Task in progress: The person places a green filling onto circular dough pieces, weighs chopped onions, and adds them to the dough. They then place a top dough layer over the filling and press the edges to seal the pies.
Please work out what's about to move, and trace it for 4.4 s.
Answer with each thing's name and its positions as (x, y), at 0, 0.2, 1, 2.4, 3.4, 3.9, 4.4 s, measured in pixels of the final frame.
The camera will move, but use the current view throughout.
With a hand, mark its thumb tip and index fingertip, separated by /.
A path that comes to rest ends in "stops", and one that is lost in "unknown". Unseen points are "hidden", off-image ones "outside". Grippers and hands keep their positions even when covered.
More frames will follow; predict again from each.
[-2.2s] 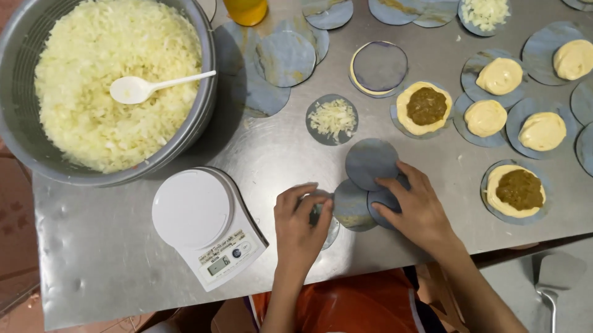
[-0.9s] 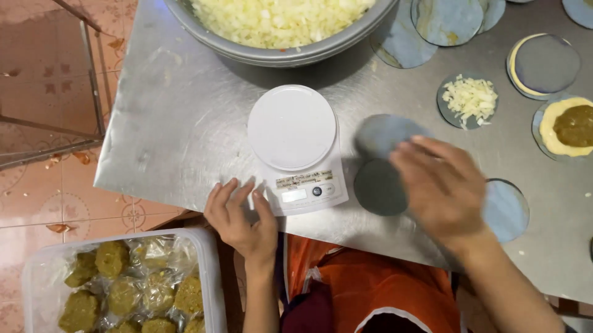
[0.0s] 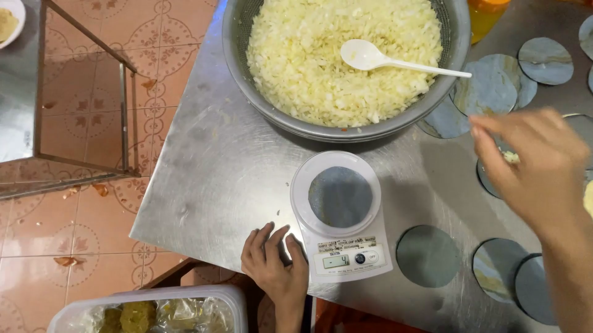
white plastic spoon: (394, 62) (393, 57) (375, 68) (397, 113) (372, 185) (373, 190) (460, 47)
right hand: (470, 124)/(468, 123) (421, 68)/(425, 50) (399, 67)/(379, 73) (442, 107)/(427, 104) (398, 185)/(386, 183) (410, 191)/(392, 192) (536, 68)/(518, 69)

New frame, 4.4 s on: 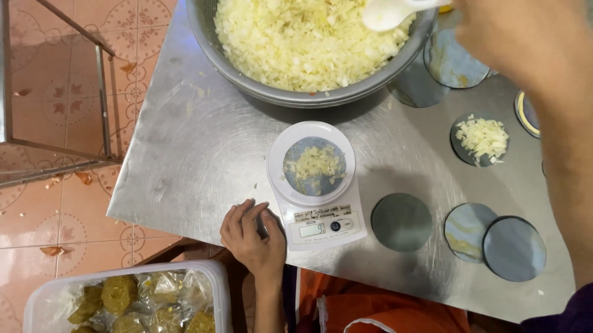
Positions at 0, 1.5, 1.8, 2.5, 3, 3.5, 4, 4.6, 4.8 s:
white plastic spoon: (419, 5) (351, 137) (345, 146) (366, 96) hidden hidden hidden hidden hidden
left hand: (261, 212)/(263, 206) (259, 210)/(262, 205) (260, 210)/(263, 205) (258, 210)/(260, 205) (257, 210)/(259, 204) (255, 209)/(255, 202) (261, 197)/(251, 183) (281, 184)/(269, 165) (280, 178)/(271, 164)
right hand: (494, 25)/(477, 27) (391, 142)/(368, 138) (384, 149)/(363, 147) (405, 109)/(398, 106) (390, 135)/(378, 130) (367, 156)/(359, 142) (370, 147)/(363, 134) (310, 162)/(305, 130) (317, 165)/(306, 137)

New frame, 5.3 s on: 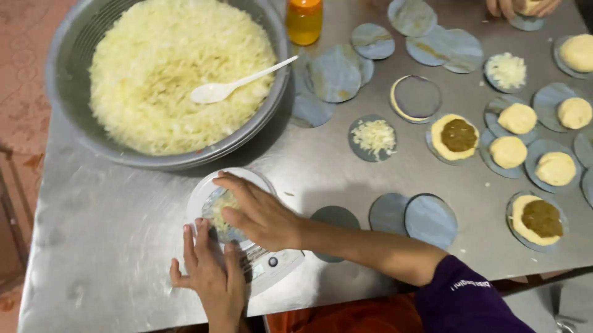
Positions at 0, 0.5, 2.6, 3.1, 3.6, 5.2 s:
left hand: (227, 245)/(205, 222) (225, 249)/(198, 227) (209, 276)/(195, 267) (210, 278)/(197, 269) (205, 280)/(194, 272) (205, 281)/(197, 272)

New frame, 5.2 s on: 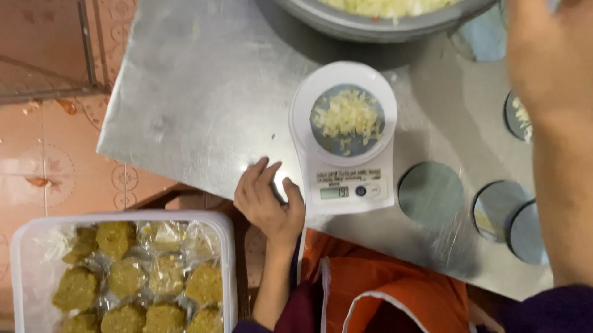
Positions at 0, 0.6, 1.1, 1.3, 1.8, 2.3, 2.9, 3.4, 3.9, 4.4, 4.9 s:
blue-grey round disc: (347, 120) (347, 120) (347, 120) (347, 120) (347, 120) (347, 120) (371, 127) (421, 126) (557, 178) (550, 174) (543, 173)
left hand: (281, 181)/(277, 168) (340, 171)/(293, 117) (300, 155)/(275, 136) (280, 159)/(262, 145) (285, 159)/(264, 138) (314, 146)/(294, 103) (346, 153)/(344, 106) (354, 165)/(356, 123) (380, 208)/(383, 185) (410, 211)/(412, 192) (415, 213)/(421, 197)
right hand: outside/(511, 8) (394, 125)/(391, 115) (432, 127)/(424, 119) (437, 130)/(430, 123) (433, 132)/(424, 121) (424, 130)/(414, 123) (403, 135)/(392, 126) (454, 140)/(442, 131) (583, 198)/(575, 185) (585, 191)/(577, 181) outside

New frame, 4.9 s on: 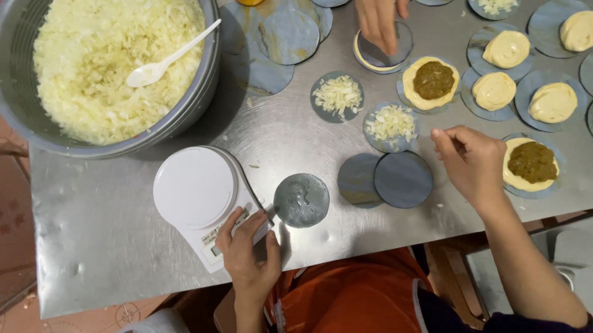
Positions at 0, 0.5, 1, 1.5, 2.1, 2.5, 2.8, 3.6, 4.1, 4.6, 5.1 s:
white plastic spoon: (170, 58) (170, 58) (170, 58) (170, 58) (170, 58) (170, 58) (183, 54) (160, 51) (183, 59) (169, 36) (199, 79)
blue and gold marbled disc: (359, 179) (359, 179) (359, 179) (366, 184) (184, 185) (197, 189) stops
light blue round disc: (403, 179) (403, 179) (403, 178) (444, 187) (446, 187) (412, 189) stops
left hand: (270, 230)/(265, 216) (336, 218)/(306, 172) (340, 216)/(324, 170) (378, 210)/(371, 163) (204, 203)/(147, 174) (147, 237)/(112, 231) (169, 254)/(147, 249) (172, 249)/(162, 242) stops
right hand: (437, 133)/(435, 146) (383, 192)/(388, 179) (381, 200)/(401, 168) (423, 209)/(445, 185) (395, 190)/(402, 177) unknown

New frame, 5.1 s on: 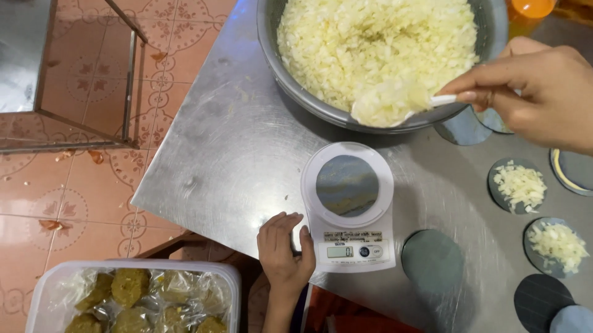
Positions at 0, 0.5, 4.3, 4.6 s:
white plastic spoon: (437, 100) (381, 166) hidden (385, 158)
left hand: (301, 229)/(300, 219) (300, 224)/(299, 215) (287, 218)/(283, 209) (287, 217)/(283, 208)
right hand: (470, 95)/(446, 91) (409, 166)/(386, 163) unknown

